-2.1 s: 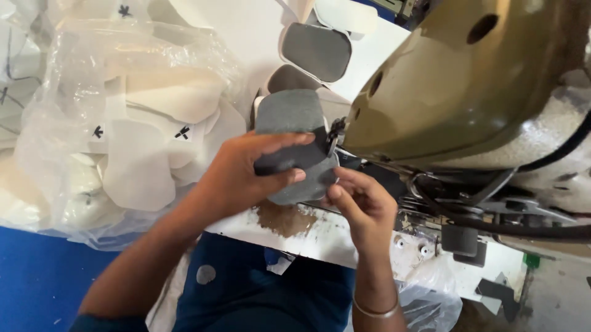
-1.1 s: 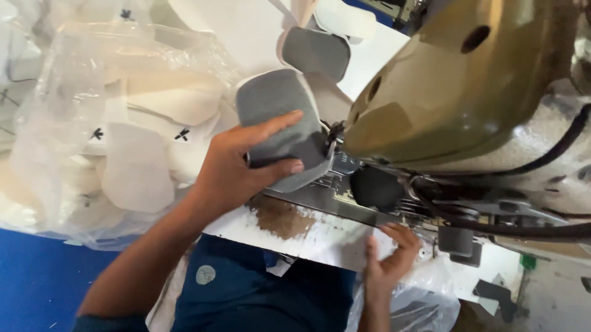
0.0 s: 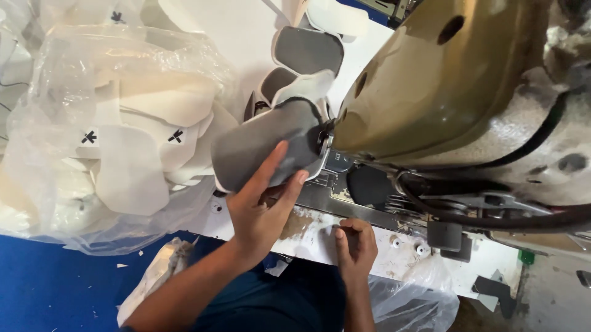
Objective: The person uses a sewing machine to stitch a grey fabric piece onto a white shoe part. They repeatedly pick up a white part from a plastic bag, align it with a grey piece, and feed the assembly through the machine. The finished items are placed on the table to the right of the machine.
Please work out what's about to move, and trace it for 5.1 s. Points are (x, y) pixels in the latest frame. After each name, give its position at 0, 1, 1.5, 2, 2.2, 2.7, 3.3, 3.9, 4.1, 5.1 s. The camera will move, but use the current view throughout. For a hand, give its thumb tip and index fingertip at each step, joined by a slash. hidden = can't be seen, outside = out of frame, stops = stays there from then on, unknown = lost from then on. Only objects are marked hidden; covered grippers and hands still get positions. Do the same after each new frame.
grey and white shoe pad assembly: (268, 148) (282, 153) (284, 125) (296, 125) stops
grey fabric piece: hidden hidden hidden (350, 195) (328, 234) (319, 251) (281, 228) (331, 256) (335, 260) (285, 297)
grey fabric piece: hidden hidden hidden (354, 192) (330, 232) (321, 248) (387, 178) (368, 179) stops
white shoe part: (131, 170) (131, 170) (131, 170) (131, 170) (131, 170) (131, 170) (131, 170) (131, 170) (131, 170) (284, 291)
left hand: (303, 176)/(284, 144) (334, 206)/(304, 159) (287, 187)/(281, 159) (314, 262)/(316, 244) (325, 266)/(323, 246) (306, 279)/(305, 272) (247, 232)/(240, 226) (274, 261)/(262, 240) (183, 186)/(117, 169) (274, 300)/(280, 278)
right hand: (339, 228)/(345, 223) (537, 250)/(583, 266) (426, 194)/(428, 194) (368, 221)/(379, 214) (329, 280)/(336, 257) (315, 295)/(318, 282) (415, 180)/(418, 182) (323, 258)/(326, 241) (325, 265)/(332, 249) (292, 302)/(292, 285)

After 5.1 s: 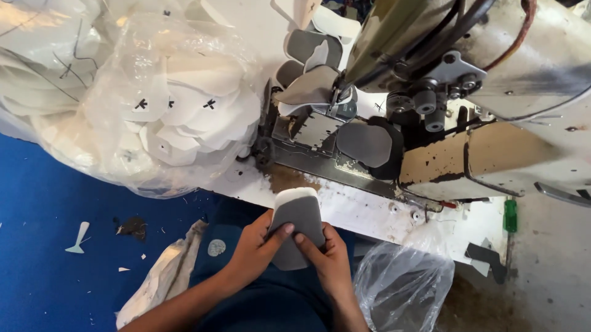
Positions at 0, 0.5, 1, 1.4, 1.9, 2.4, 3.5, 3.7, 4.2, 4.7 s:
grey fabric piece: (296, 232) (287, 218) (293, 211) (302, 163) (304, 101) (302, 89) (289, 97) (292, 94) (289, 102) (291, 107)
white shoe part: (296, 225) (287, 214) (292, 209) (301, 153) (304, 96) (302, 87) (290, 95) (293, 93) (289, 101) (291, 107)
left hand: (289, 227)/(293, 215) (276, 213)/(285, 203) (286, 215)/(281, 186) (313, 178)/(315, 163) (310, 113)/(314, 90) (306, 104)/(316, 80) (309, 116)/(305, 90) (315, 113)/(307, 84) (315, 117)/(303, 93) (315, 130)/(304, 105)
right hand: (302, 239)/(302, 228) (312, 244)/(315, 242) (316, 242)/(322, 229) (330, 194)/(344, 174) (345, 145)/(355, 128) (491, 202)/(512, 198) (335, 190)/(335, 192) (336, 189)/(335, 193) (336, 191)/(334, 195) (503, 180)/(550, 187)

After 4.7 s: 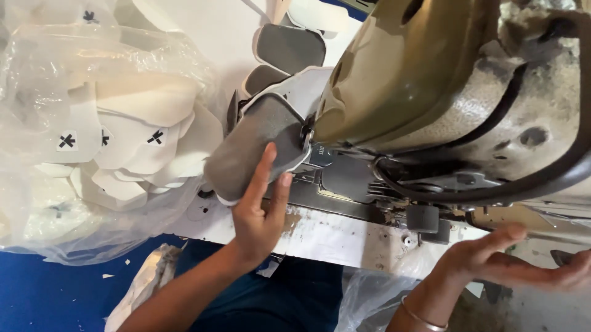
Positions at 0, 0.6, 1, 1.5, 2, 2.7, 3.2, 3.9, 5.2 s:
grey and white shoe pad assembly: (303, 86) (303, 86) (303, 86) (311, 60) hidden hidden hidden hidden hidden
grey fabric piece: (257, 148) (268, 137) (276, 126) (289, 123) stops
grey fabric piece: (349, 178) (349, 178) (349, 178) (349, 178) (351, 186) (330, 284) (319, 292) (282, 311) (270, 302)
white shoe part: (257, 149) (267, 139) (276, 128) (290, 126) stops
white shoe part: hidden hidden hidden hidden hidden (139, 101) (143, 109) (269, 259) (270, 264)
chain of stitched grey and white pads: (290, 50) (290, 50) (290, 50) outside (321, 36) stops
left hand: (288, 182)/(272, 151) (318, 185)/(287, 139) (278, 203)/(265, 170) (268, 243)/(270, 221) (279, 274)/(284, 261) (95, 139)/(88, 131) (136, 149)/(75, 121) (237, 281)/(257, 253) (266, 301)/(232, 242)
right hand: (525, 237)/(588, 257) (510, 232)/(549, 248) (329, 170)/(334, 162) (352, 96)/(359, 75) (362, 190)/(379, 155) (338, 269)/(343, 258) (336, 273)/(339, 261) (311, 296)/(311, 271) (302, 298)/(305, 279)

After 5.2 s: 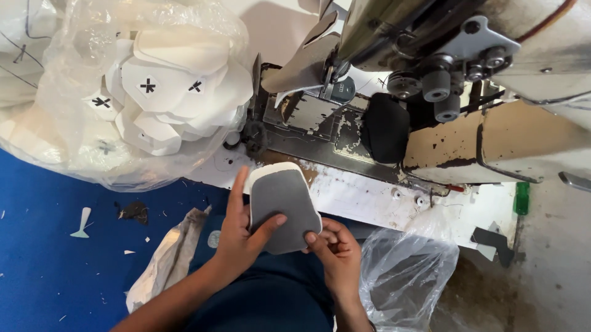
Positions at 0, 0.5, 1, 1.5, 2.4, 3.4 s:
grey fabric piece: (284, 211) (290, 131) (288, 41) (275, 32) (271, 55) (282, 71)
white shoe part: (282, 205) (285, 145) (285, 80) (280, 72) (268, 90) (278, 104)
left hand: (279, 218)/(250, 170) (300, 168)/(301, 148) (290, 101)/(296, 67) (280, 87)/(298, 56) (291, 110)/(288, 83) (309, 133)/(294, 97)
right hand: (311, 236)/(313, 222) (327, 177)/(339, 156) (399, 130)/(420, 121) (542, 188)/(554, 189) (326, 179)/(331, 180) (515, 165)/(550, 171)

